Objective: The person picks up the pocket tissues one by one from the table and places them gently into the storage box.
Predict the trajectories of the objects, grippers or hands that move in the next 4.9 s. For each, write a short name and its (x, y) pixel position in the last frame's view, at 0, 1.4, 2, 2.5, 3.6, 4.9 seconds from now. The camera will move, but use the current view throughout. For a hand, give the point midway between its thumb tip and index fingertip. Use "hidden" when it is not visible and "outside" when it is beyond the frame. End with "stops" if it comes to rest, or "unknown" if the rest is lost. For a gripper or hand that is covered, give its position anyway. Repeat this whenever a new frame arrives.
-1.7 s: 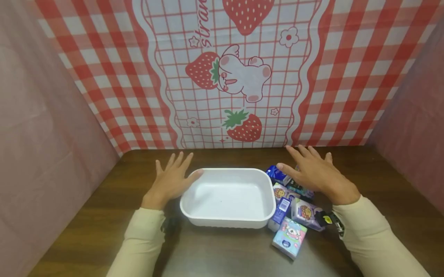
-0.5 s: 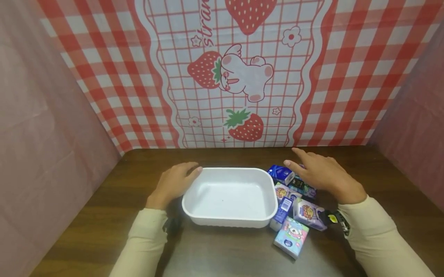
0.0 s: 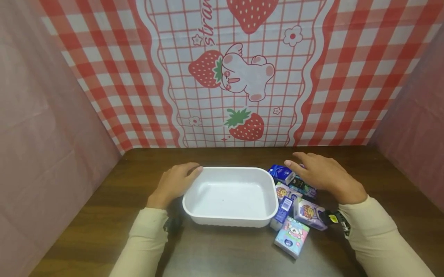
left hand: (205, 167) (200, 168) (199, 173) (198, 176) stops
right hand: (293, 159) (294, 166) (297, 175) (299, 174) (307, 172) (312, 174)

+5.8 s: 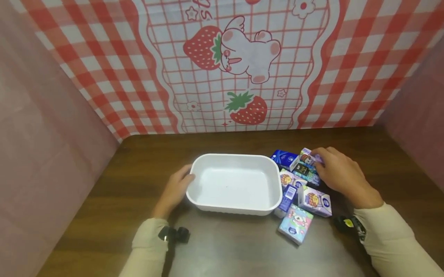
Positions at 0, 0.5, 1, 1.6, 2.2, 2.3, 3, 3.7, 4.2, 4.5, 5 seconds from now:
lilac tissue pack with a cartoon girl: (310, 158) (311, 157) (312, 156) (311, 153) (305, 151) (303, 152) (300, 154) (296, 156) (293, 157) (293, 157) (288, 155)
right hand: (315, 159) (316, 158) (318, 156) (319, 151) (314, 150) (312, 150) unknown

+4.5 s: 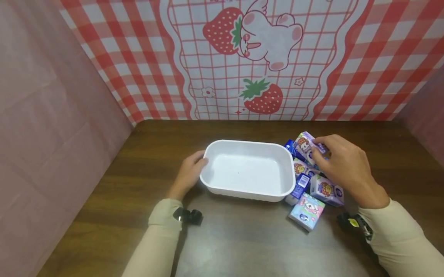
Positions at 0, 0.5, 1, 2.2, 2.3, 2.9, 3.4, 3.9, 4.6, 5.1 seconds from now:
lilac tissue pack with a cartoon girl: (309, 148) (304, 145) (298, 145) (280, 149) (278, 151) (271, 155) (266, 157) (263, 159) (254, 165) (252, 173)
right hand: (316, 146) (313, 144) (306, 143) (285, 149) (283, 151) (277, 156) (271, 158) (267, 159) (259, 165) (256, 170)

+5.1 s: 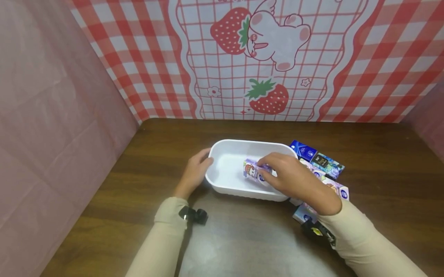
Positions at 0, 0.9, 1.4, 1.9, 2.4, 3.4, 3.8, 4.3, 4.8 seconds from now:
lilac tissue pack with a cartoon girl: (257, 172) (250, 179) (250, 181) (250, 179) stops
right hand: (261, 170) (255, 174) (256, 176) (256, 175) (256, 175) (263, 176) (266, 176) (271, 175) (278, 174)

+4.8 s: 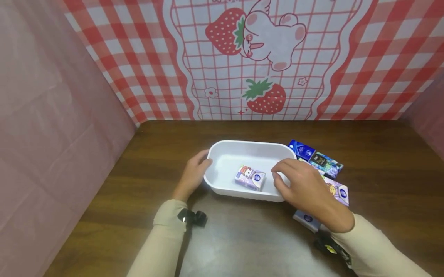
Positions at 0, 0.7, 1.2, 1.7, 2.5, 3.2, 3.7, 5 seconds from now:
right hand: (276, 174) (290, 174) (302, 173) (305, 176) (301, 181) (297, 186) (299, 185) (309, 176)

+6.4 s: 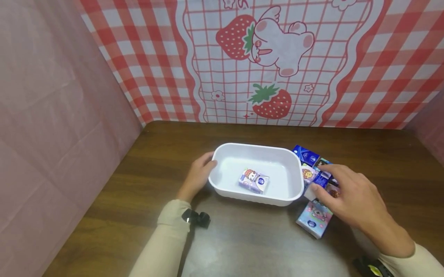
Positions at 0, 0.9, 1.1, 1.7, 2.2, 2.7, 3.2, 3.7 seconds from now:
blue tissue pack with a barcode: (317, 185) (317, 181) (317, 181) (319, 177) (315, 176) (312, 173) (311, 172) (305, 170)
right hand: (318, 178) (319, 173) (318, 173) (321, 168) (317, 167) (315, 164) (314, 163) (308, 162)

